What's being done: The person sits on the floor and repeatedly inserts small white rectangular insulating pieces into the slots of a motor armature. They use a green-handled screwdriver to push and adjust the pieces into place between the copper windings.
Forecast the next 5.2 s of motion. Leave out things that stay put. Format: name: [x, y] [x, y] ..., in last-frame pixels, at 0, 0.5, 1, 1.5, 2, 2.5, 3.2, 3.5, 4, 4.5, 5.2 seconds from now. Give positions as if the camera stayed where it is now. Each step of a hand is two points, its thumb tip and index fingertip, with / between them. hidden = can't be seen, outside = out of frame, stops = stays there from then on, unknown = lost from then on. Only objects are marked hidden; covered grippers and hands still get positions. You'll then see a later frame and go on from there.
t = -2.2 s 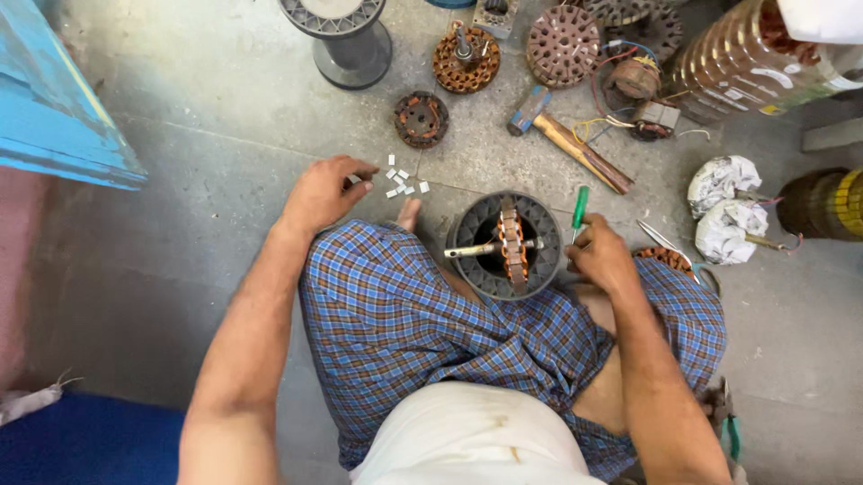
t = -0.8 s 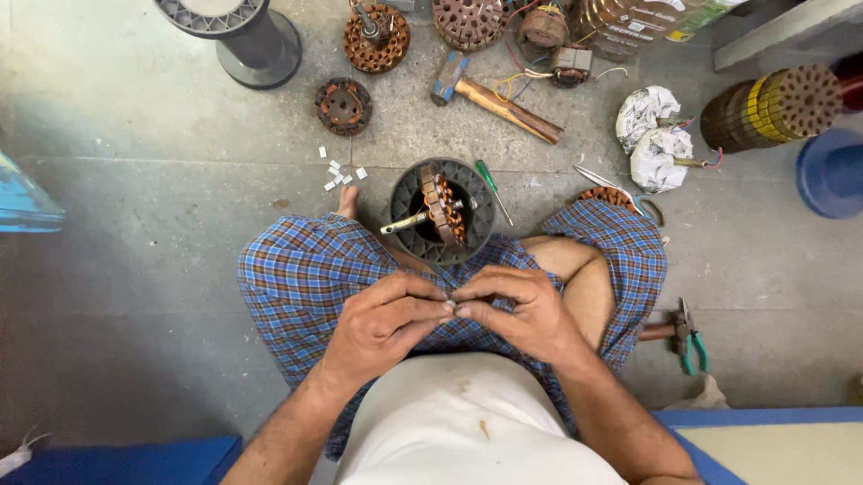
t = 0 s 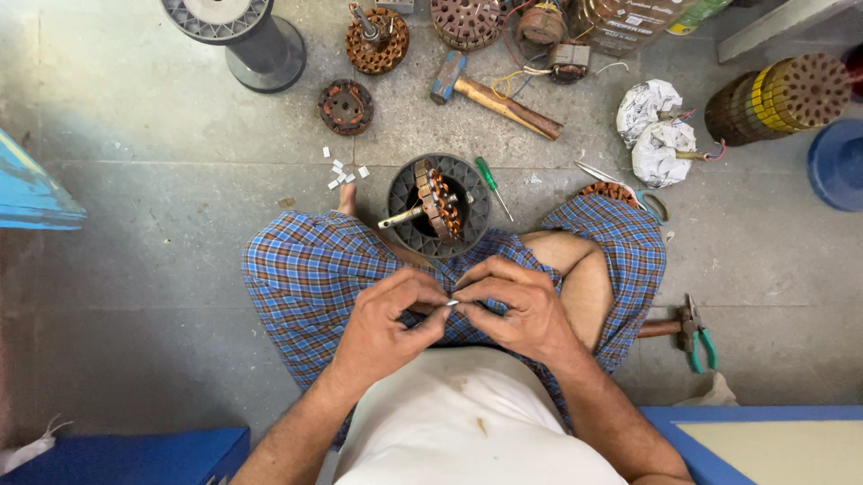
small white insulating piece: [452, 303] [464, 290] [466, 285] [466, 290] [461, 220] [444, 218] [445, 217] [444, 217] [445, 217] [444, 217] [439, 214]
left hand: [446, 313]/[440, 300] [455, 302]/[453, 286] [459, 297]/[458, 280] [463, 299]/[458, 284] [447, 251]/[402, 161] [453, 255]/[419, 168] [430, 232]/[422, 170] [432, 230]/[423, 170] [434, 232]/[422, 174] [428, 230]/[415, 174] [430, 233]/[421, 217]
right hand: [464, 308]/[460, 295] [471, 298]/[476, 289] [474, 297]/[473, 273] [476, 293]/[473, 279] [470, 231]/[472, 216] [457, 224]/[453, 207] [455, 224]/[447, 206] [455, 225]/[447, 207] [456, 227]/[449, 210] [457, 223]/[455, 204] [451, 225]/[446, 210]

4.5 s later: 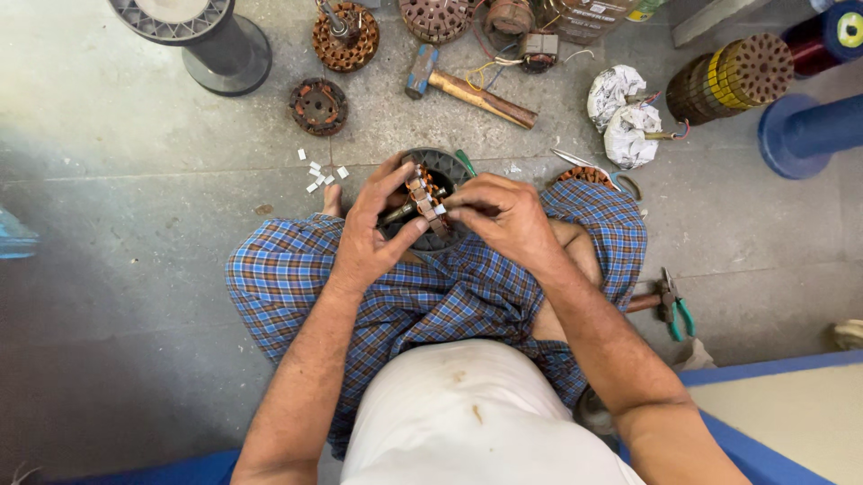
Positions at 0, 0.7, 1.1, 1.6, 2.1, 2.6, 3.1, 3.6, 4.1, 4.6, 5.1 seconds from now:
copper-wound motor armature with shaft: [426, 199] [422, 195] [419, 197] [423, 196] [420, 198] [425, 201] [440, 192] stops
green-handled screwdriver: [465, 162] [465, 162] hidden hidden hidden hidden [527, 139] [512, 161] [506, 169] [491, 171] [473, 160]
left hand: [424, 225]/[407, 169] [425, 228]/[414, 213] [423, 228]/[413, 217] [422, 223]/[412, 215] [420, 221]/[409, 211] [437, 248]/[399, 149] [451, 222]/[442, 149] [459, 217]/[450, 147] stops
right hand: [453, 216]/[450, 197] [447, 218]/[441, 204] [443, 217]/[438, 204] [447, 215]/[453, 197] [439, 208]/[432, 180] [488, 203]/[498, 187] [501, 175]/[520, 145] [478, 191]/[489, 161] [478, 195]/[485, 174] [472, 198]/[471, 177] [462, 194]/[465, 163]

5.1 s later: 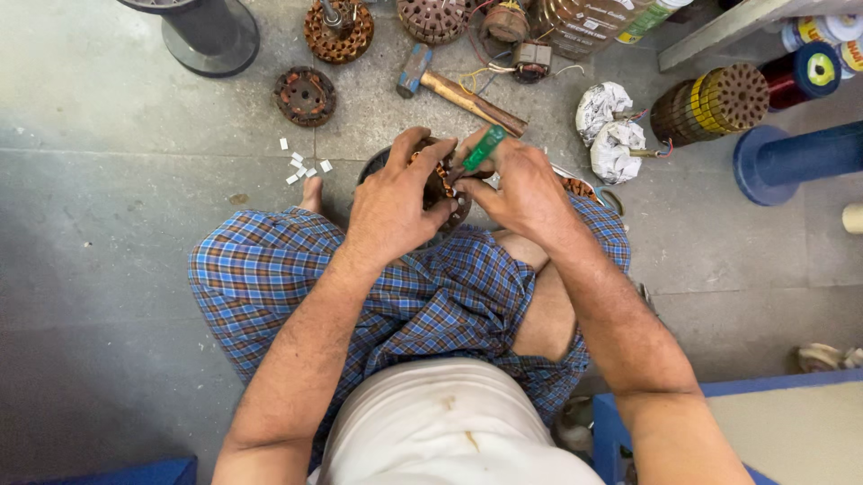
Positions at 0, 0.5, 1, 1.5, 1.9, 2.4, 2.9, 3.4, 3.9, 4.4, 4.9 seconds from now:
copper-wound motor armature with shaft: [438, 182] [421, 195] [410, 198] [411, 195] [416, 194] [417, 190] [416, 198] [416, 202] [418, 199] stops
green-handled screwdriver: [476, 155] [517, 183] [486, 188] [479, 187] [515, 186] [479, 134] [425, 112] [412, 113] [457, 158] [472, 170] [482, 186]
left hand: [453, 211]/[447, 140] [426, 216]/[421, 152] [412, 220]/[402, 170] [410, 215]/[403, 168] [436, 240]/[415, 155] [429, 235]/[389, 167] [427, 238]/[398, 192] [426, 239]/[397, 191] [426, 239]/[397, 202] [430, 239]/[397, 205] [405, 206]/[407, 144]
right hand: [460, 190]/[466, 159] [484, 199]/[512, 173] [453, 205]/[474, 180] [444, 206]/[466, 182] [485, 200]/[504, 178] [456, 157]/[483, 96] [419, 148]/[416, 69] [412, 146]/[394, 84] [433, 182]/[434, 160] [441, 186]/[452, 167] [450, 201]/[473, 166]

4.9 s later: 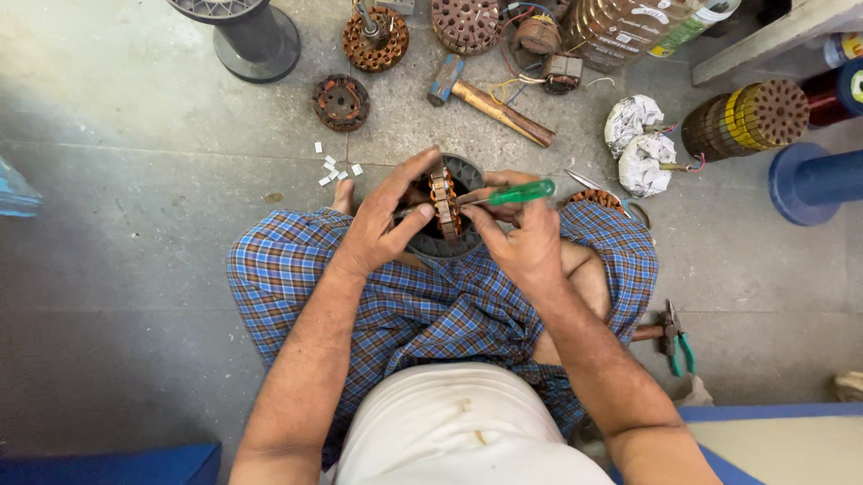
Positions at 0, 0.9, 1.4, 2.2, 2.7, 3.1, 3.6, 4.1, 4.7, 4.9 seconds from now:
green-handled screwdriver: [504, 197] [510, 209] [500, 202] [499, 187] [494, 176] [492, 174] [495, 171] [517, 186] stops
small white insulating piece: [325, 181] [325, 181] [325, 181] [325, 181] [325, 181] [317, 176] [297, 155] [454, 294] [478, 319] [480, 315]
left hand: [428, 213]/[433, 154] [428, 215]/[437, 169] [427, 213]/[438, 168] [455, 255]/[434, 148] [294, 181]/[302, 163] [313, 182]/[315, 171] [290, 151]/[290, 150] [449, 309]/[452, 289] [478, 330]/[478, 321] [482, 333]/[478, 322]
right hand: [473, 210]/[496, 176] [473, 213]/[494, 197] [468, 209]/[483, 194] [504, 212]/[511, 182] [499, 203]/[499, 185] [497, 198]/[496, 183] [494, 192]/[499, 175] [469, 310]/[464, 288] [496, 329]/[498, 318] [491, 331]/[500, 317]

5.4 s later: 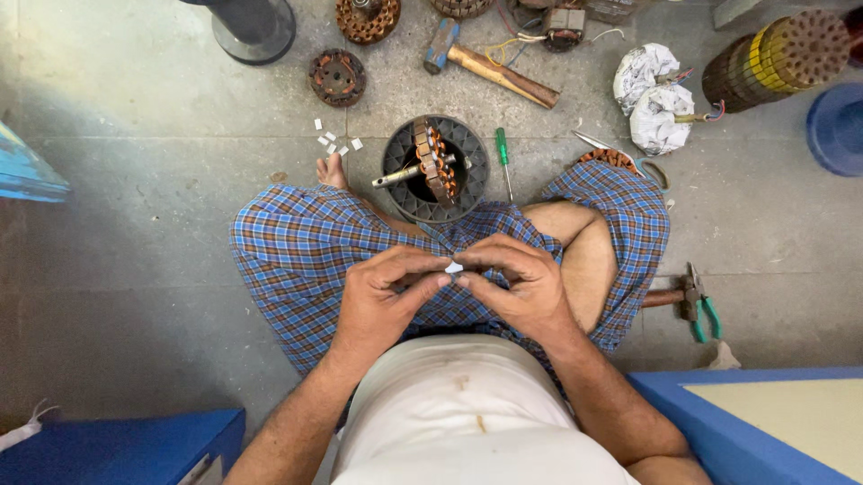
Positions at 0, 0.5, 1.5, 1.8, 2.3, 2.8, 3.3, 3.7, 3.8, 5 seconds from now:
small white insulating piece: [453, 268] [451, 269] [440, 179] [430, 172] [428, 172] [429, 174] [429, 173] hidden hidden hidden
left hand: [445, 281]/[447, 261] [447, 282]/[442, 263] [398, 174]/[404, 119] [408, 177]/[414, 127] [410, 179]/[412, 129] [412, 179]/[415, 130] [418, 192]/[418, 130] [418, 193]/[416, 130] [417, 191]/[414, 128] [415, 186]/[411, 178]
right hand: [464, 281]/[461, 260] [462, 276]/[459, 256] [453, 188]/[451, 172] [444, 180]/[438, 162] [439, 181]/[435, 164] [440, 180]/[434, 162] [439, 179]/[433, 159] [437, 182]/[432, 163] [436, 184]/[431, 165] [435, 181]/[437, 158]

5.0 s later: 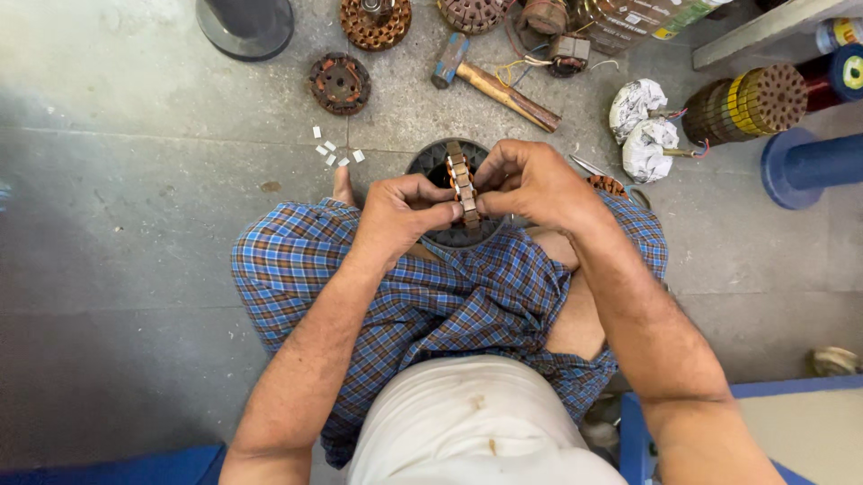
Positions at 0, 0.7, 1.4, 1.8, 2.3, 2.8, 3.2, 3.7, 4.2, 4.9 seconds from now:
green-handled screwdriver: [559, 163] [559, 163] [567, 159] hidden [761, 202] [790, 188] [808, 201] [790, 239] [517, 166] [577, 121]
left hand: [456, 210]/[452, 202] [447, 207]/[437, 173] [489, 228]/[460, 131] [485, 241]/[463, 199] [488, 248]/[461, 203] [486, 246]/[468, 206] [487, 247]/[462, 215] [460, 231]/[445, 198] [316, 166]/[329, 149] [318, 161]/[311, 151]
right hand: [478, 206]/[480, 183] [523, 185]/[530, 173] [512, 195]/[517, 171] [549, 168]/[567, 143] [494, 197]/[505, 166] [504, 175]/[516, 142] [506, 175]/[519, 142] [537, 173]/[560, 145] [510, 193]/[523, 163] [522, 181]/[527, 156]

